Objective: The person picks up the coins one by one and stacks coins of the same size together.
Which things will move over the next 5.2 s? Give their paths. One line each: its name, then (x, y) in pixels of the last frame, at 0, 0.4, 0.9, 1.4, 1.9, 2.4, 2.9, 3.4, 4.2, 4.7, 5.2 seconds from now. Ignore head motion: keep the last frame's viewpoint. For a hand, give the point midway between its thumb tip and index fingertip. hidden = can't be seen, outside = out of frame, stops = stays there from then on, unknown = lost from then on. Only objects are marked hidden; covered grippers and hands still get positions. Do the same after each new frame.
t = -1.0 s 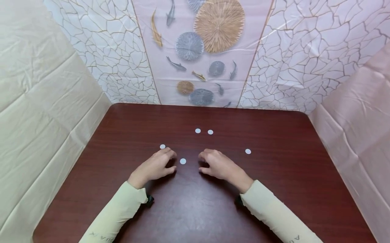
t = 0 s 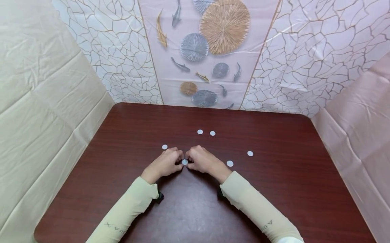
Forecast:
large silver coin: (185, 162) (186, 162) (189, 163) (193, 164) stops
large silver coin: (230, 163) (230, 163) (230, 163) (230, 163) (230, 163) (230, 163) (230, 163) (229, 163) (227, 161) (218, 160) (203, 162)
left hand: (186, 163) (187, 163) (190, 163) (194, 164) stops
right hand: (191, 163) (191, 164) (194, 164) (198, 165) (203, 163) (227, 161) (234, 163) (233, 164) (232, 162) (223, 160) (209, 162)

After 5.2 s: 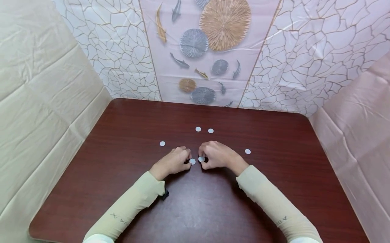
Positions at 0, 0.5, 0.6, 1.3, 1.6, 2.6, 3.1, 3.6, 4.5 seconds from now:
large silver coin: (201, 159) (195, 161) stops
right hand: (207, 159) (200, 161) stops

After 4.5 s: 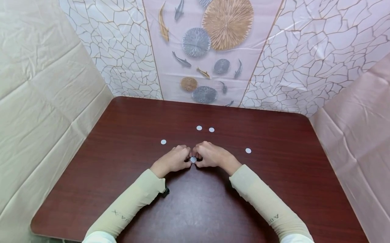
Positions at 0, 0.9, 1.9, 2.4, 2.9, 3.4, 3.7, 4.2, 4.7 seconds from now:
medium silver coin: (211, 130) (211, 130) (211, 130) (211, 130) (211, 130) (211, 130) (211, 133) (214, 144) (221, 157)
right hand: (199, 160) (210, 144) (215, 128) (215, 130) (215, 131) (216, 132) (216, 134) (218, 144) (225, 156)

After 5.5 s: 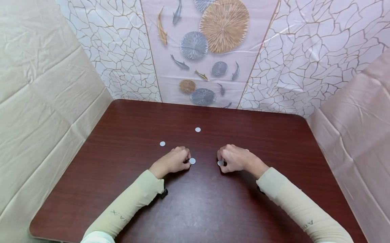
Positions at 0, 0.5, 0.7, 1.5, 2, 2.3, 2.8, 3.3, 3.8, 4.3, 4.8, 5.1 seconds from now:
left hand: (193, 162) (193, 161) (193, 161) (192, 143) (197, 132) (200, 129) (200, 130) (203, 129) (203, 131) (202, 131) (203, 132) (207, 133)

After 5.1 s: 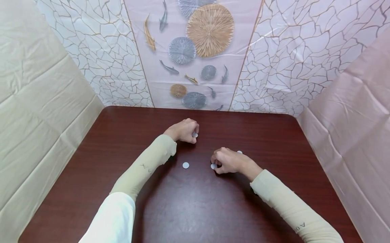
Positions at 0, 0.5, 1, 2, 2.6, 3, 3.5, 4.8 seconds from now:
medium silver coin: (195, 135) (199, 143) (200, 151) (208, 164) (210, 165) (211, 165) stops
left hand: (199, 136) (203, 144) (203, 153) (211, 166) (212, 168) (213, 168) stops

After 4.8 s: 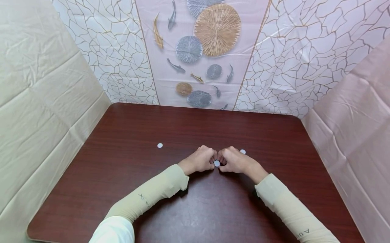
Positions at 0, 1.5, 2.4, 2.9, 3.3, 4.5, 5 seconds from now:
left hand: (217, 163) (218, 162) (203, 149) (177, 143) (168, 144) (165, 146) (164, 147)

